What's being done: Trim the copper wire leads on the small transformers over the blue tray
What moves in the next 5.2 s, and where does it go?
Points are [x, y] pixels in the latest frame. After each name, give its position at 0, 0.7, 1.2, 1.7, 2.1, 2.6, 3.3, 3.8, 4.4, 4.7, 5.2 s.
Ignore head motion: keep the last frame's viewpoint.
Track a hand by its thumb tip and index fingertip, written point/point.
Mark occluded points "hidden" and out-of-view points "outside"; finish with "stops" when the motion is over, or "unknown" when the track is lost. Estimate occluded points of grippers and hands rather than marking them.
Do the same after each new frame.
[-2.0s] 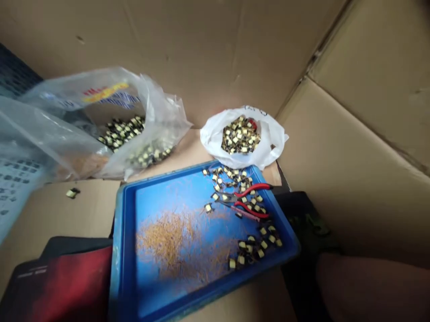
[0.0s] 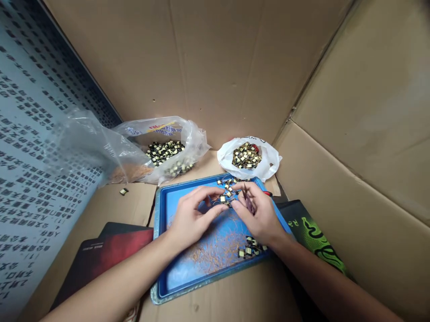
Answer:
small yellow and black transformer: [223, 199] [221, 199] [226, 202] [227, 204] [227, 199] [227, 203] [230, 210] [226, 212] [228, 205] stops
pink thread snips: [248, 199] [230, 224] stops
left hand: [225, 208]/[223, 194] [223, 209]/[223, 193] [228, 211]/[228, 189] [227, 204]/[231, 218] [226, 204]/[229, 206] [228, 206]/[229, 204] [230, 214]/[228, 214] [227, 208]/[224, 211] [231, 213]/[231, 205] stops
right hand: [234, 201]/[234, 189] [240, 203]/[232, 196] [237, 202]/[236, 206] [234, 203]/[234, 209] [235, 201]/[234, 206] [235, 207]/[235, 212] [239, 203]/[241, 209] [231, 214]/[229, 214] [235, 205]/[233, 205] [234, 208]/[231, 197] [239, 205]/[235, 201]

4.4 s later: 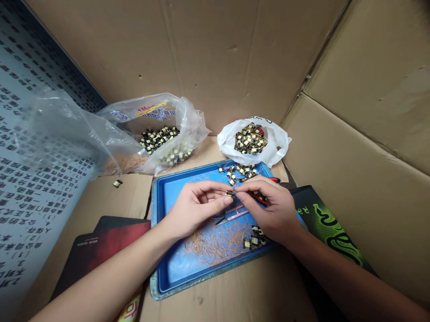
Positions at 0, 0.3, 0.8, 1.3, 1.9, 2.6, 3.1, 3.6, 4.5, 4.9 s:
small yellow and black transformer: [230, 193] [231, 192] [231, 192] [234, 201] [232, 197] [232, 195] [223, 189] [228, 200] [234, 215] [234, 212]
left hand: [235, 202]/[235, 193] [231, 195]/[235, 194] [233, 197]/[237, 192] [238, 206]/[239, 206] [235, 200]/[231, 207] [230, 197]/[230, 214] [226, 190]/[225, 203] [230, 200]/[227, 216] [240, 218]/[229, 231] [240, 216]/[229, 229]
right hand: [239, 194]/[236, 194] [238, 197]/[234, 185] [243, 193]/[239, 189] [238, 196]/[240, 201] [236, 200]/[233, 196] [239, 196]/[242, 204] [248, 179]/[246, 203] [231, 201]/[232, 212] [235, 215]/[241, 225] [236, 212]/[243, 221]

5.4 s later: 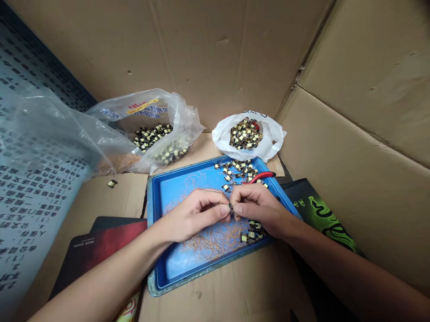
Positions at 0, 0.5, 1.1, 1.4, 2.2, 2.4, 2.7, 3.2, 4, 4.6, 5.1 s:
small yellow and black transformer: [230, 207] [228, 206] [231, 207] [231, 207] [230, 211] [230, 209] [230, 207] [230, 205] [229, 205] [214, 186] [214, 184]
left hand: [234, 210]/[227, 226] [232, 208]/[227, 224] [234, 210]/[227, 224] [235, 211]/[228, 224] [234, 214]/[229, 231] [235, 217]/[231, 234] [234, 215]/[233, 232] [234, 210]/[233, 225] [228, 208]/[229, 222] [217, 188]/[217, 203] [215, 187]/[220, 197]
right hand: [231, 211]/[239, 217] [231, 210]/[235, 218] [231, 209]/[237, 208] [231, 211]/[237, 211] [229, 214]/[236, 214] [232, 207]/[236, 211] [231, 202]/[235, 208] [232, 199]/[236, 206] [233, 196]/[237, 209] [258, 194]/[249, 184] [247, 193]/[238, 187]

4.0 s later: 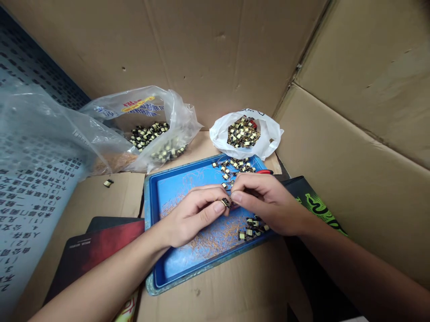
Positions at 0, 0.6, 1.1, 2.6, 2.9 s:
small yellow and black transformer: [226, 203] [211, 185] stops
left hand: [226, 207]/[226, 220] [214, 187]/[214, 202] [213, 186]/[218, 196] [213, 191]/[215, 203] [213, 187]/[216, 197]
right hand: [231, 194]/[234, 207] [255, 192]/[247, 182] [244, 191]/[236, 185] [244, 187]/[235, 176] [239, 193]/[232, 188]

